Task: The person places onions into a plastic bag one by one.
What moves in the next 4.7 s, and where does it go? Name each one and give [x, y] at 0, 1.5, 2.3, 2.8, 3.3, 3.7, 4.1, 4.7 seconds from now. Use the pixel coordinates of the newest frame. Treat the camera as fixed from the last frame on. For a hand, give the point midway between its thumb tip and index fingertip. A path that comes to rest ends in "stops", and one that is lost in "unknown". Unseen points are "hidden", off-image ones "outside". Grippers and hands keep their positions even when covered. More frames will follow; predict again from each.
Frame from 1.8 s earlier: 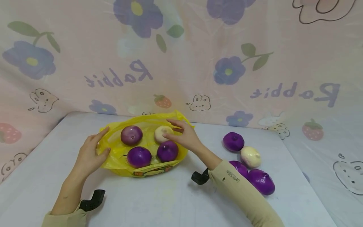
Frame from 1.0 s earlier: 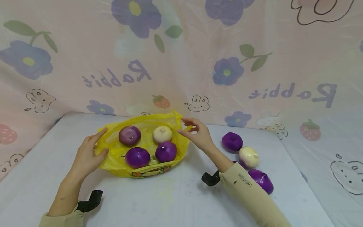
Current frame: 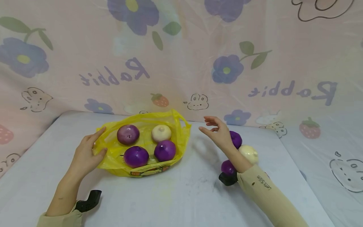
purple onion with pale underside: [235, 139] [229, 140] [218, 138] [217, 136] [216, 130] [213, 126] [209, 121] [195, 115]
right hand: [204, 123] [226, 129] [220, 134] [219, 132] [219, 126] [217, 122] [213, 117] [199, 111]

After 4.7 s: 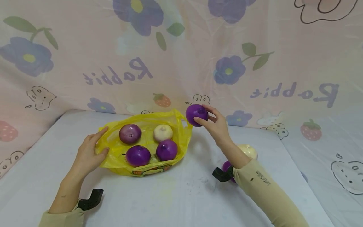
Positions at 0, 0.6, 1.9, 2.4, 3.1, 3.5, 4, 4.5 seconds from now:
purple onion with pale underside: [197, 115] [181, 117] [159, 129] [158, 135] [146, 137] stops
right hand: [201, 111] [185, 113] [161, 127] [158, 131] [159, 133] [164, 133] [177, 130] [196, 134]

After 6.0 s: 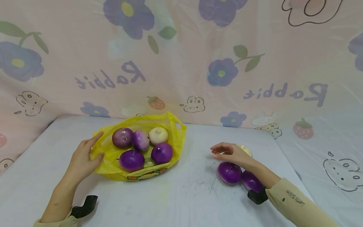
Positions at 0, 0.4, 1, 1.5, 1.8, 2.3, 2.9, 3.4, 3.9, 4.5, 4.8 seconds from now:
glossy purple onion: [230, 173] [230, 173] [229, 173] [230, 173] [230, 172] [223, 163] [210, 153] [196, 145] [180, 142] [164, 140] [155, 141]
right hand: [215, 153] [219, 161] [225, 169] [227, 170] [226, 170] [219, 160] [208, 150] [195, 141] [178, 138] [161, 135] [152, 137]

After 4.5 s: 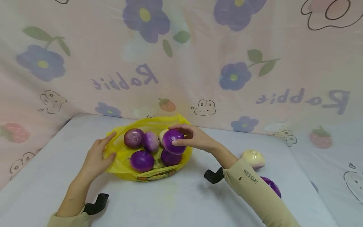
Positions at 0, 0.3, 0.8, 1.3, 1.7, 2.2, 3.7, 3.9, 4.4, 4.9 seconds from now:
glossy purple onion: [174, 142] [166, 143] [158, 147] [156, 149] [155, 149] [154, 151] [155, 155] stops
right hand: [171, 137] [163, 138] [154, 142] [153, 145] [152, 146] [151, 148] [176, 133] [185, 130] [204, 125] [223, 126]

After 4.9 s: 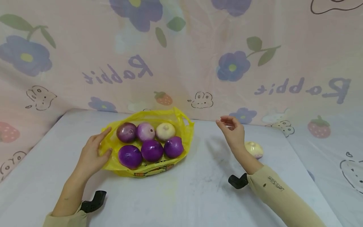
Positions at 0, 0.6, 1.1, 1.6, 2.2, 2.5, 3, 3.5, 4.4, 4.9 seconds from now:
white onion with purple tinge: [253, 150] [253, 150] [253, 150] [253, 150] [250, 150] [249, 150] [242, 145] [235, 139] [219, 131] [210, 125]
right hand: [221, 120] [240, 126] [250, 131] [250, 137] [248, 143] [248, 143] [241, 138] [234, 131] [218, 124] [208, 117]

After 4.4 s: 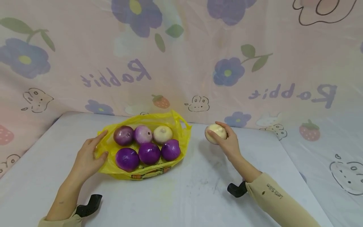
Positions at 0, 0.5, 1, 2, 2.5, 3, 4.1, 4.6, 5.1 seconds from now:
white onion with purple tinge: [216, 134] [206, 127] [198, 124] [176, 123] [165, 129] [158, 135] stops
right hand: [214, 127] [204, 120] [196, 117] [174, 116] [162, 123] [154, 130] [160, 128] [170, 129] [189, 130]

